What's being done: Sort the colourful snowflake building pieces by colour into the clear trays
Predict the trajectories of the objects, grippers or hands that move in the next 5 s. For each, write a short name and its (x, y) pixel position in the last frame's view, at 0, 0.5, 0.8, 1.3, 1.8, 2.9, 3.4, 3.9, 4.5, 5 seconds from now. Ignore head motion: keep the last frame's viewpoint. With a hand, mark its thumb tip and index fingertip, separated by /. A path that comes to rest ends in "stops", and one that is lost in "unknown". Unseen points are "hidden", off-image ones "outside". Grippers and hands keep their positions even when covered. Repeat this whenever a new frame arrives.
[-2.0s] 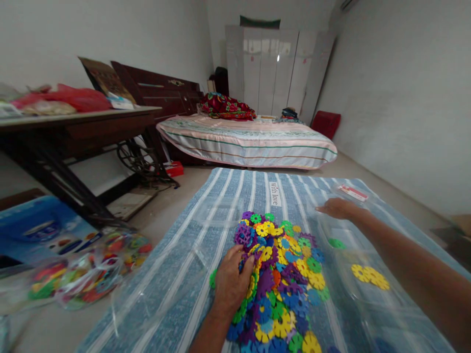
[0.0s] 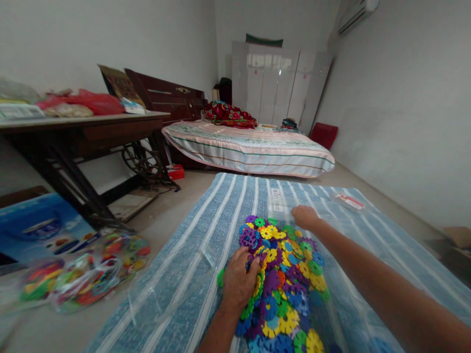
small orange snowflake piece: hidden hidden hidden hidden hidden (295, 258) (293, 258) (294, 263) (294, 263) (281, 207)
right hand: (292, 223)/(292, 216) (277, 228)/(279, 222) unknown

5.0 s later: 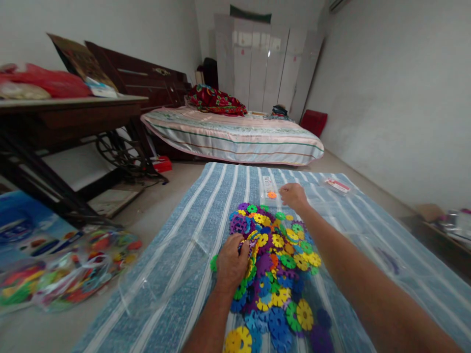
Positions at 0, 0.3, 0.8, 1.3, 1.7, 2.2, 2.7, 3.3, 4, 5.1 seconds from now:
green snowflake piece: hidden hidden hidden hidden hidden (292, 232) (296, 233) (323, 223) (339, 226) (339, 226)
right hand: (275, 191)/(278, 188) (282, 224)/(275, 221) (289, 230)/(278, 231) (288, 230)/(284, 232) (289, 233)/(284, 237) (297, 230)/(295, 231) (299, 230)/(297, 231) (323, 214)/(320, 216) (303, 255)/(301, 260) (287, 244)/(283, 247)

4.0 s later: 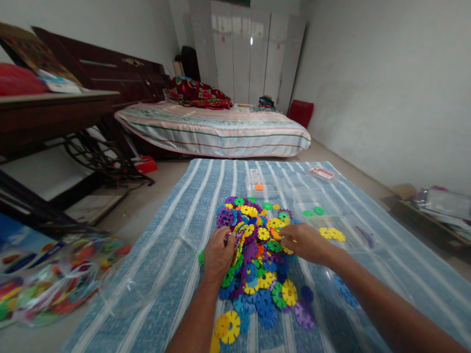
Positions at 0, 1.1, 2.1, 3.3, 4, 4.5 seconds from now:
right hand: (287, 242)/(285, 247) (270, 234)/(267, 237) (339, 258)/(333, 260) (243, 330)/(242, 311) (248, 305)/(248, 305) (252, 305)/(245, 304)

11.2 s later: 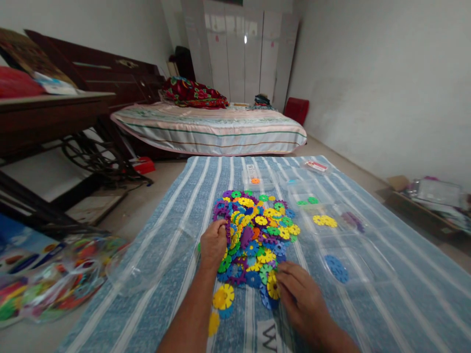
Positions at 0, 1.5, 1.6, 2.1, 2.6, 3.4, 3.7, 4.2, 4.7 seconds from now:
yellow snowflake piece: (261, 221) (259, 220) (259, 220) (286, 221) (318, 222) stops
large purple snowflake piece: hidden hidden hidden hidden hidden (267, 225) (269, 226) (359, 197) (344, 207)
right hand: (284, 284)/(274, 278) (258, 224)/(262, 226) (259, 223)/(261, 227) (298, 209)/(297, 218) (262, 230)/(266, 230) (275, 221)/(273, 232) (279, 223)/(275, 233) (363, 202)/(362, 205) (349, 208)/(347, 209)

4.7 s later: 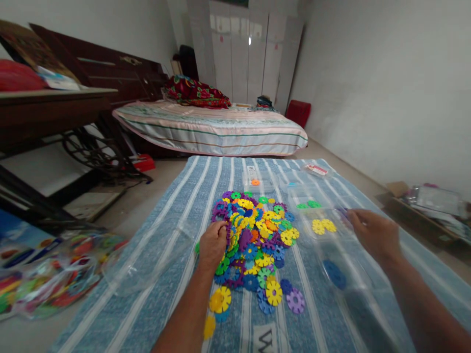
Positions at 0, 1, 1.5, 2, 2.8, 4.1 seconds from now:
purple snowflake piece: hidden (278, 240) (357, 227) stops
right hand: (349, 214)/(347, 215) (281, 244)/(278, 245) (355, 208)/(363, 212) (275, 246)/(276, 247) (290, 253)/(288, 254) (283, 243)/(284, 242)

